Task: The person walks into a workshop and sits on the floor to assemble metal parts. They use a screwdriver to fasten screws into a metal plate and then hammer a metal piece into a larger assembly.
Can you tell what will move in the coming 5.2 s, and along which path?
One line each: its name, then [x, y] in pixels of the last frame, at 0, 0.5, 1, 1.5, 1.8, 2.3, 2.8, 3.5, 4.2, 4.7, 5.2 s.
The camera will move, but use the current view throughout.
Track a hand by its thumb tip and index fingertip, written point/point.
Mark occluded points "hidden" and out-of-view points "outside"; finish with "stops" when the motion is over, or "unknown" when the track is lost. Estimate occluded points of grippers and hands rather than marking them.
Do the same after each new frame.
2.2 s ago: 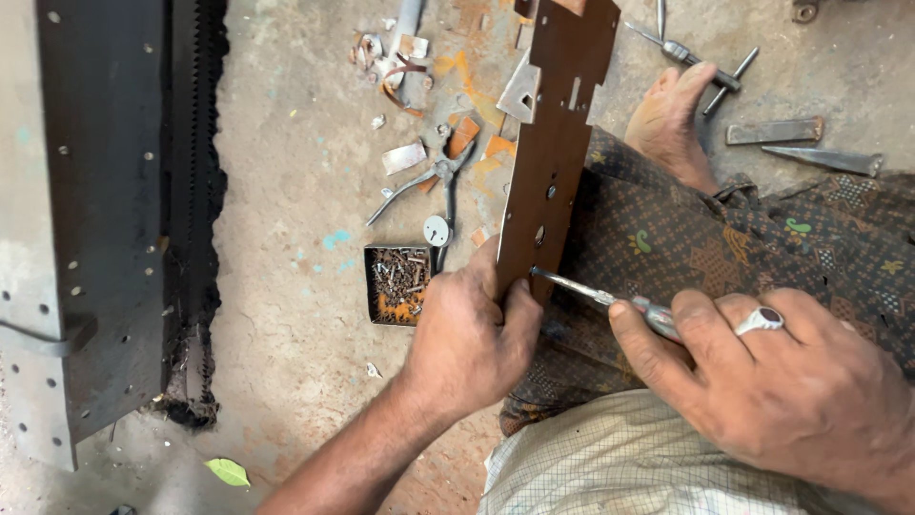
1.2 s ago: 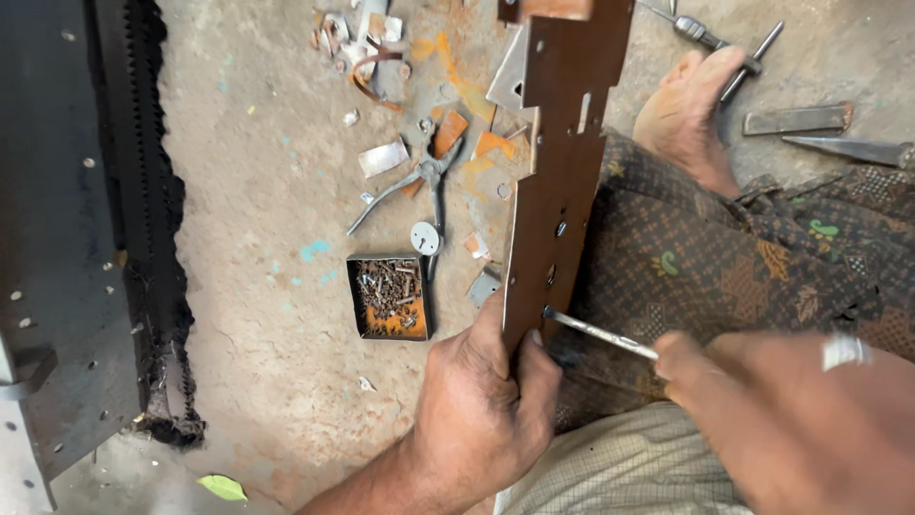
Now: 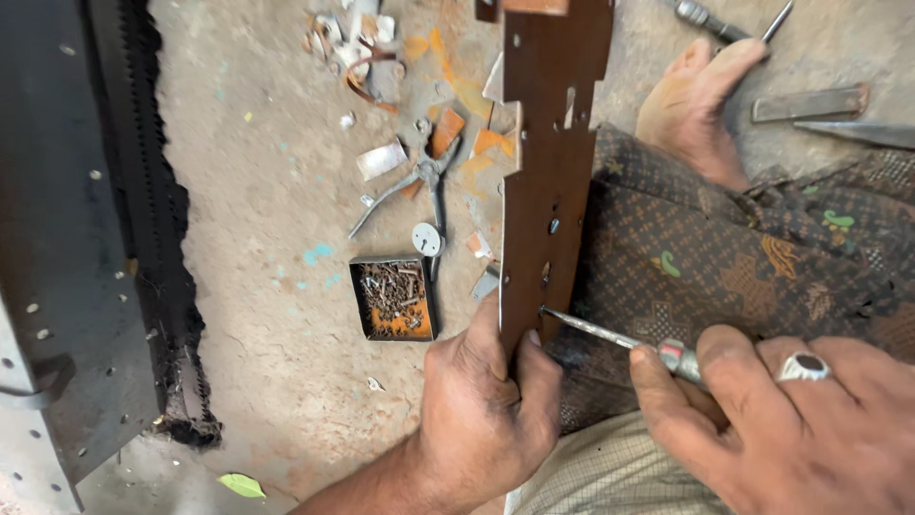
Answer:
large rusty lock base plate: [550, 179] [543, 177] [529, 256] [533, 285] [539, 288] [545, 286] [544, 271] [547, 283] [535, 270] [545, 280] [546, 267]
screwdriver: [661, 353] [637, 353] [699, 355] [665, 350] [662, 349] [670, 340] [671, 349] [683, 363] [653, 368] [675, 359] [647, 349]
left hand: [536, 336]/[532, 269] [528, 327]/[537, 270] [519, 387]/[498, 337] [530, 351]/[533, 351] [537, 354]/[546, 345] [540, 355]/[550, 351] [547, 357]/[555, 329] [555, 363]/[564, 346] [540, 352]/[565, 317] [552, 369]/[563, 327] [547, 359]/[555, 303]
right hand: [681, 403]/[655, 366] [664, 364]/[658, 348] [719, 389]/[705, 334] [685, 398]/[669, 354] [714, 405]/[671, 356] [713, 409]/[664, 359] [683, 386]/[652, 367] [701, 412]/[668, 372] [681, 391]/[669, 372] [684, 389]/[659, 366] [687, 404]/[675, 356]

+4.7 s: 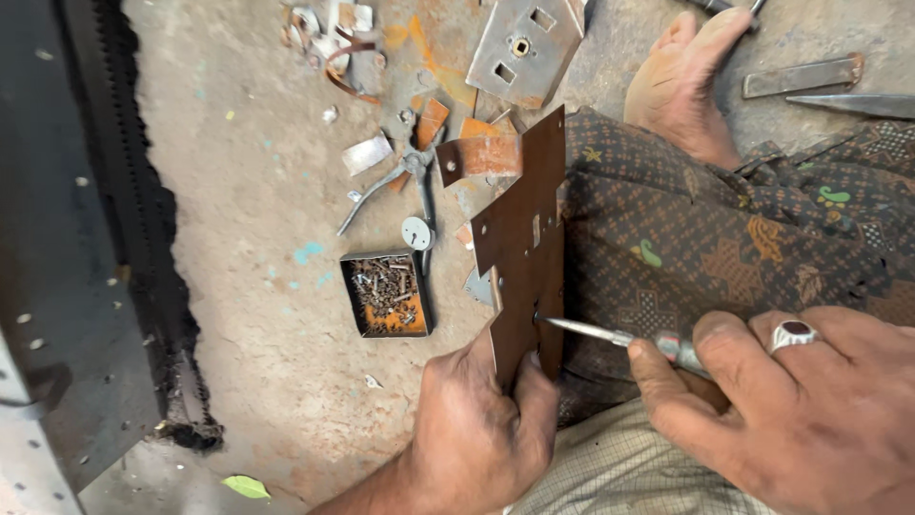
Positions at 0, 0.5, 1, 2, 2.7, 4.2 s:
large rusty lock base plate: [525, 272] [527, 258] [632, 181] outside outside outside
screwdriver: [658, 346] [640, 335] outside hidden hidden hidden
left hand: [535, 361]/[544, 318] [530, 351]/[537, 294] [514, 275]/[562, 201] outside outside outside
right hand: [667, 376]/[641, 354] [673, 390]/[660, 343] outside outside outside outside

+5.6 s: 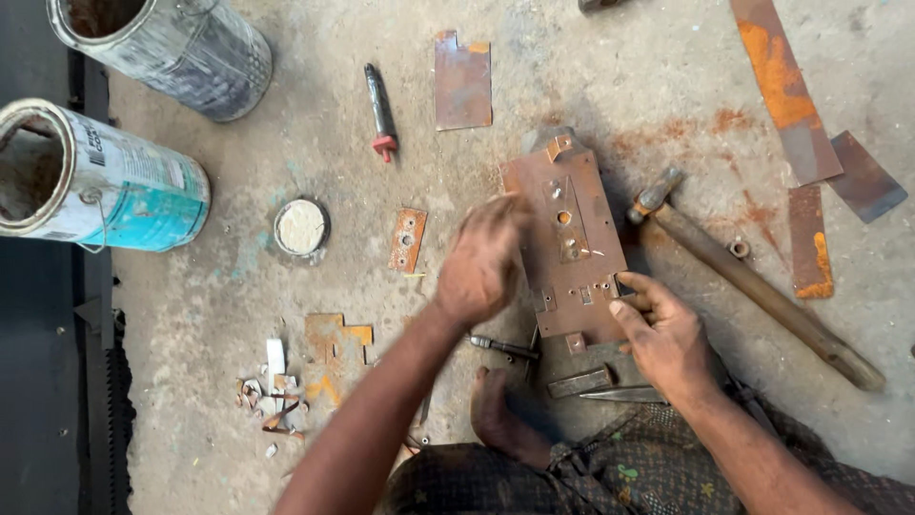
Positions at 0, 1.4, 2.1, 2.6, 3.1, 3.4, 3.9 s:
large rusty lock base plate: [568, 243] [586, 239] [587, 238] [587, 240] [589, 240] [591, 240] [589, 222]
wooden-handled ball-peen hammer: [736, 269] [655, 239] [645, 258] [670, 294] [630, 308] [614, 247] [762, 310]
left hand: [515, 244]/[534, 201] [575, 211]/[525, 206] [573, 214]/[524, 211] [575, 216]/[531, 209] [575, 209]/[541, 187] [577, 217]/[536, 202] [574, 202]/[520, 194]
right hand: [620, 312]/[625, 283] [666, 300]/[674, 236] [667, 304]/[671, 242] [689, 361]/[691, 298] [652, 367]/[655, 302] [628, 302]/[636, 232] [764, 376]/[791, 308]

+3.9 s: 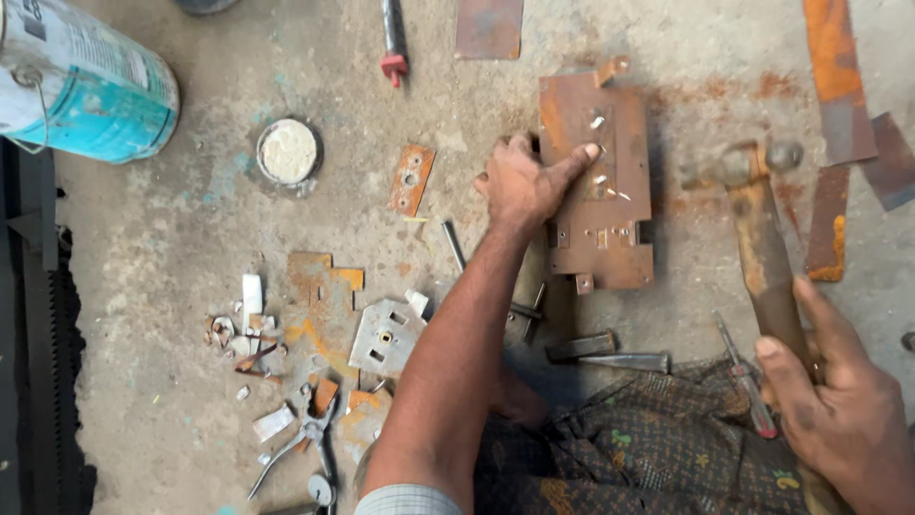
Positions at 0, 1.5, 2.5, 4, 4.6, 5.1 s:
large rusty lock base plate: [598, 183] [599, 176] [585, 208] [585, 208] [592, 223] [609, 236]
wooden-handled ball-peen hammer: [772, 286] [706, 259] stops
silver slotted lock plate: [386, 338] [386, 338] [386, 338] [599, 145] [592, 148] [603, 159]
left hand: [596, 156]/[533, 143] [552, 251]/[534, 250] [386, 336]/[343, 326] [589, 183]/[560, 108] [576, 146]/[533, 114] [581, 188]/[573, 157]
right hand: [761, 352]/[798, 288] [631, 253]/[625, 262] [664, 335]/[676, 323] [615, 149]/[639, 120] [608, 182]/[657, 140] [635, 205]/[658, 157]

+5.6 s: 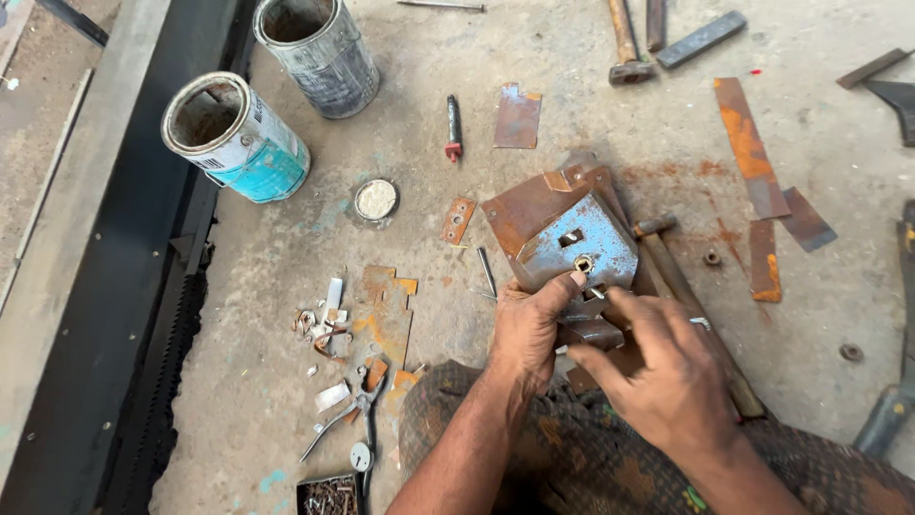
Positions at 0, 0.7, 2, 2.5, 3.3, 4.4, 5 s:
large rusty lock base plate: [550, 250] [597, 336] [595, 358] [601, 376] [515, 477] [439, 431] [409, 455]
silver slotted lock plate: [580, 255] [598, 287] [585, 297] [586, 313] [553, 410] [461, 452] [454, 435]
small rusty three-hole plate: [456, 220] [456, 220] [456, 220] [456, 220] [456, 220] [467, 244] [487, 417]
left hand: [576, 279]/[575, 266] [602, 304]/[596, 284] [597, 309]/[585, 287] [584, 319]/[577, 300] [546, 421]/[549, 400] [460, 469]/[462, 439] [453, 435]/[456, 426]
right hand: [584, 349]/[618, 291] [600, 390]/[621, 357] [617, 406]/[657, 374] [592, 426]/[627, 392] [652, 371]/[664, 345] [481, 235]/[471, 235] [512, 392]/[507, 383]

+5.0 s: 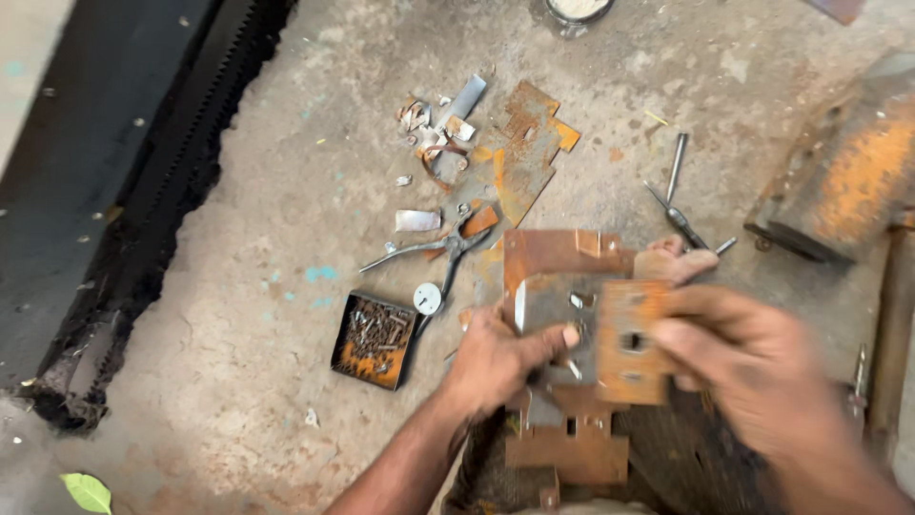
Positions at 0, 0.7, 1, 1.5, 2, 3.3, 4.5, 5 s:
silver slotted lock plate: [560, 332] [537, 322] [537, 329] [539, 327] [545, 327] [558, 322] [546, 323] [542, 327]
small rusty three-hole plate: [632, 342] [571, 336] [571, 338] [576, 338] [586, 347] [595, 360] [575, 352] [576, 342]
left hand: [571, 336]/[562, 322] [527, 287]/[552, 289] [535, 291]/[556, 290] [544, 297]/[554, 292] [531, 290]/[553, 296] [540, 293]/[557, 293] [550, 302]/[563, 304] [547, 305]/[563, 302]
right hand: [669, 328]/[657, 311] [598, 310]/[592, 296] [596, 312]/[591, 296] [600, 315]/[601, 301] [623, 318]/[610, 305] [622, 298]/[618, 282] [588, 353]/[614, 321] [610, 326]/[611, 307]

